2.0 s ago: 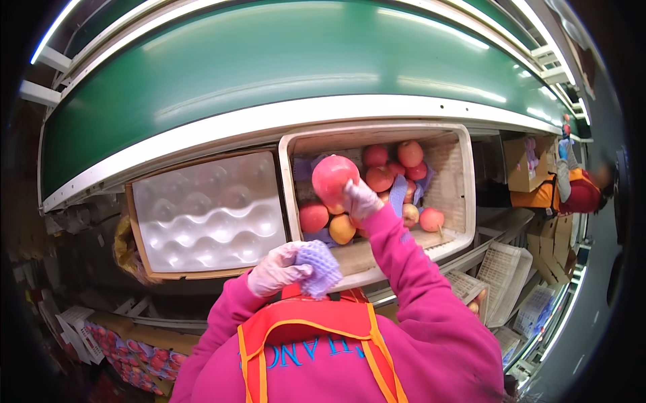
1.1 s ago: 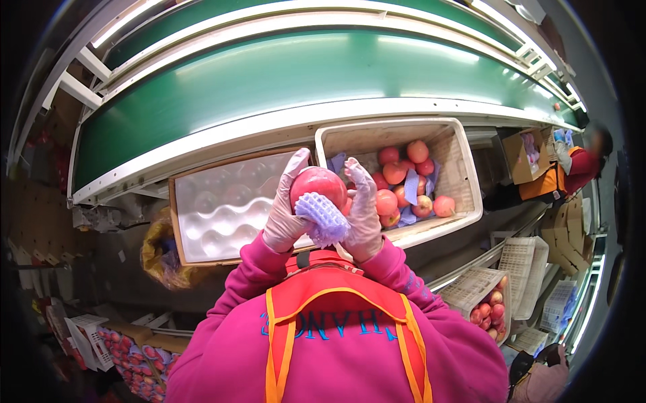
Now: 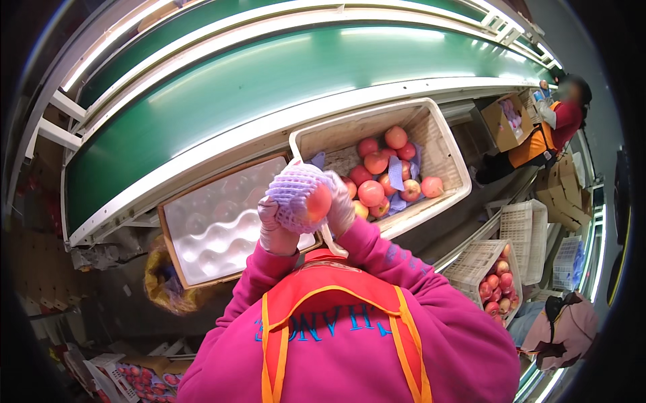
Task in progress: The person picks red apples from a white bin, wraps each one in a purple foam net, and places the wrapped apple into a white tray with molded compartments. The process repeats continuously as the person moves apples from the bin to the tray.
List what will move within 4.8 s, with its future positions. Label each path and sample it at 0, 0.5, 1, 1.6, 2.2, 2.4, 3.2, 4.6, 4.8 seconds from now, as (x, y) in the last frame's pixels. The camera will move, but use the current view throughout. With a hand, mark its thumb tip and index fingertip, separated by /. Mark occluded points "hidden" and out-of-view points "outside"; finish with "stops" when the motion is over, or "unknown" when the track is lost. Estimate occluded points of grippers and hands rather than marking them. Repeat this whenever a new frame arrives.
red apple: (305, 198) (311, 210) (302, 227) (238, 242) (173, 219) (174, 219) (173, 213) stops
purple foam net: (295, 196) (329, 216) (300, 209) (232, 230) (182, 229) (184, 228) (181, 216) stops
left hand: (271, 199)/(295, 171) (325, 242)/(302, 174) (319, 257)/(289, 187) (222, 245)/(238, 222) (164, 251)/(171, 242) (174, 241)/(179, 233) (211, 247)/(211, 238) (344, 213)/(343, 201) (347, 223)/(345, 219)
right hand: (313, 173)/(305, 176) (298, 180)/(282, 173) (313, 232)/(303, 188) (247, 253)/(236, 213) (186, 232)/(170, 210) (190, 228)/(169, 204) (390, 182)/(392, 187) (352, 211)/(348, 207) (365, 209)/(355, 207)

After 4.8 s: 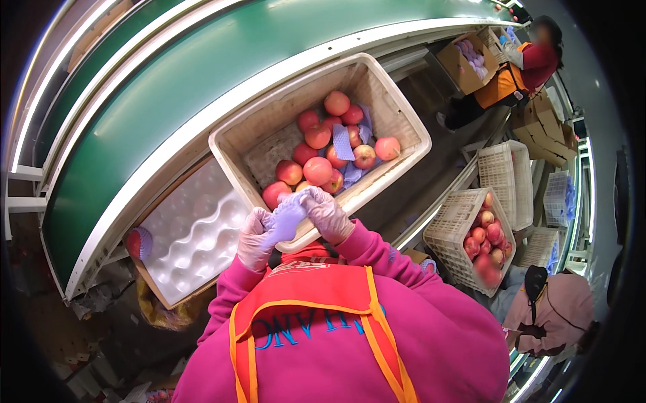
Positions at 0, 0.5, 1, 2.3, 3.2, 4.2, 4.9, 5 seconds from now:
red apple: (318, 170) (318, 170) (315, 171) (222, 205) (249, 229) (187, 251) (162, 225) (161, 224)
purple foam net: (286, 219) (293, 232) (289, 240) (251, 225) (277, 229) (213, 266) (180, 228) (180, 227)
left hand: (291, 215)/(287, 211) (265, 220)/(281, 210) (276, 234)/(284, 224) (244, 207)/(197, 190) (248, 256)/(243, 194) (181, 260)/(196, 227) (186, 288)/(194, 276) (185, 286)/(192, 274)
right hand: (299, 199)/(290, 199) (297, 221)/(307, 214) (324, 183)/(302, 162) (252, 224)/(249, 221) (253, 170)/(241, 183) (214, 270)/(178, 220) (180, 221)/(152, 221) (179, 220)/(150, 220)

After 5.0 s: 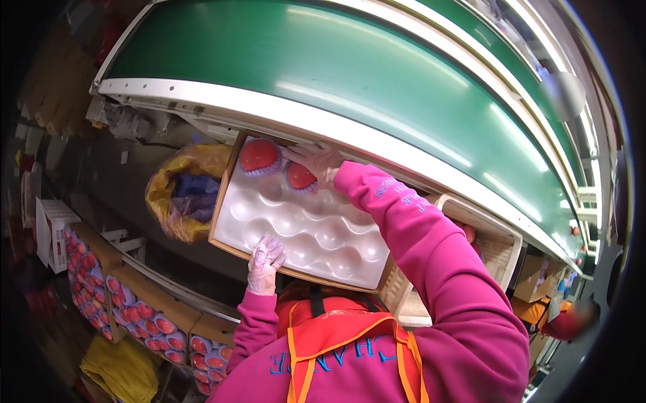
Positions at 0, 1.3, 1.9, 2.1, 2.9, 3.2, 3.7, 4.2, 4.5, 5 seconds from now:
purple foam net: (302, 188) (309, 177) stops
red apple: (439, 221) (439, 221) (439, 221) (439, 221) (439, 221) (439, 221) (438, 226) (437, 268) (448, 290) (440, 282)
purple foam net: hidden (411, 295) (413, 281) (392, 251) (394, 291) (381, 299) (362, 302) (401, 322) (385, 291) (393, 277)
left hand: (259, 248)/(265, 235) (457, 287)/(463, 274) (432, 287)/(435, 278) (430, 255)/(430, 254) (436, 290)/(434, 287) (421, 294)/(423, 291) (392, 290)/(394, 286) (432, 332)/(443, 318) (431, 317)/(435, 299) (443, 310)/(442, 246)
right hand: (313, 186)/(288, 153) (449, 290)/(450, 272) (449, 280)/(448, 272) (423, 275)/(423, 271) (427, 297)/(436, 298) (424, 275)/(423, 265) (441, 226)/(442, 217) (424, 284)/(453, 251) (424, 308)/(467, 268) (437, 309)/(440, 306)

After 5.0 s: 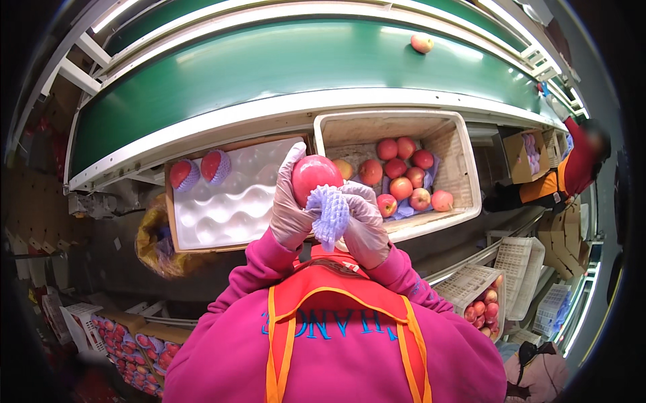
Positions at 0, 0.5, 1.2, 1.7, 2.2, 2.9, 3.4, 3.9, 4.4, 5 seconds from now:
red apple: (316, 180) (307, 175) (329, 196) (292, 195) (268, 200) (231, 163) stops
purple foam net: (328, 214) (323, 200) (344, 203) (312, 195) (257, 199) (243, 174) stops
blemished red-yellow apple: (422, 42) (422, 42) (422, 42) (422, 42) (422, 42) (422, 42) (155, 72) (225, 119) (357, 170) (452, 314)
left hand: (339, 206)/(298, 150) (324, 186)/(291, 146) (323, 204)/(333, 158) (266, 203)/(276, 159) (257, 196)/(267, 182) (251, 188)/(250, 181) (172, 72)/(153, 64) (180, 99)/(230, 76) (337, 144)/(376, 165) (389, 180)/(387, 195)
right hand: (330, 208)/(331, 204) (323, 204)/(311, 197) (338, 149)/(325, 142) (288, 226)/(313, 143) (265, 215)/(264, 160) (258, 181)/(267, 167) (281, 192)/(278, 184) (256, 137)/(263, 113) (381, 163)/(368, 153) (459, 321)/(455, 314)

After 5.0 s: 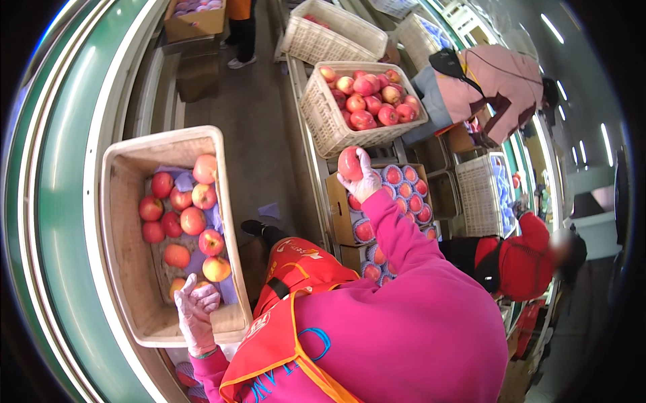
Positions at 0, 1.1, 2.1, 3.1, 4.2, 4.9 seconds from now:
blemished red-yellow apple: (351, 163) (273, 191) (222, 250) (223, 258) (255, 186) (374, 35)
left hand: (175, 291)/(193, 278) (224, 256)/(209, 229) (232, 254)/(204, 238) (224, 265)/(200, 246) (207, 255)/(208, 250) (165, 265)/(172, 278)
right hand: (363, 155)/(354, 153) (285, 167)/(265, 163) (229, 235)/(220, 220) (219, 245)/(211, 228) (270, 156)/(256, 166) (367, 38)/(364, 36)

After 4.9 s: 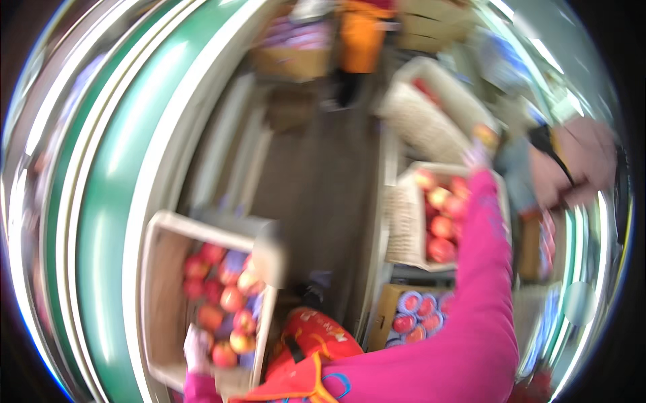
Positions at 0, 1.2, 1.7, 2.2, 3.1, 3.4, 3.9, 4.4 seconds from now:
purple foam net: hidden (216, 342) outside outside (221, 401) (214, 400) (223, 401) (228, 394)
left hand: (199, 327)/(202, 339) outside/(214, 398) (226, 388)/(214, 382) (239, 376)/(230, 367) (238, 380)/(236, 378) (221, 377)/(211, 376) (213, 389)/(227, 378) (237, 389)/(239, 378)
right hand: (478, 147)/(475, 140) (234, 335)/(235, 322) (224, 375)/(217, 368) (240, 365)/(235, 361) (236, 366)/(236, 364) (240, 374)/(243, 370) (243, 370)/(245, 366) (215, 289)/(198, 277)

